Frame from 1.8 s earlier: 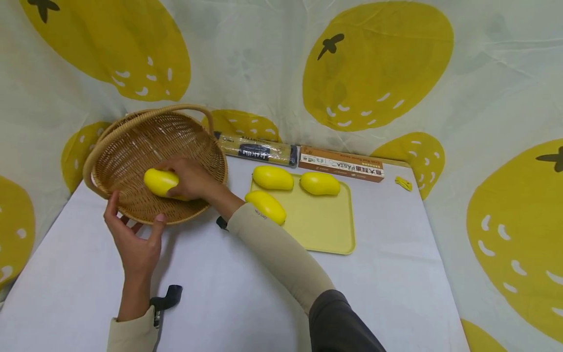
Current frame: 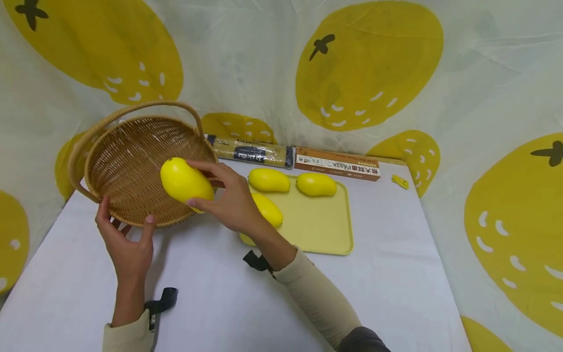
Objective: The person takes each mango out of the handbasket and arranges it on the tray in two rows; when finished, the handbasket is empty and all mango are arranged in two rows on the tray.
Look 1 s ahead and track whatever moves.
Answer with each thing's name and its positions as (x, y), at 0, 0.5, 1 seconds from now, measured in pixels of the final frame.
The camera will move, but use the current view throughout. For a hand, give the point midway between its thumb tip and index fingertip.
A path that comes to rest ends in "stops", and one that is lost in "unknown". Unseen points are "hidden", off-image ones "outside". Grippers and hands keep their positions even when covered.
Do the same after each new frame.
yellow mango: (186, 183) (234, 185) (270, 191)
left hand: (134, 207) (129, 202) (125, 196)
right hand: (190, 182) (240, 185) (279, 191)

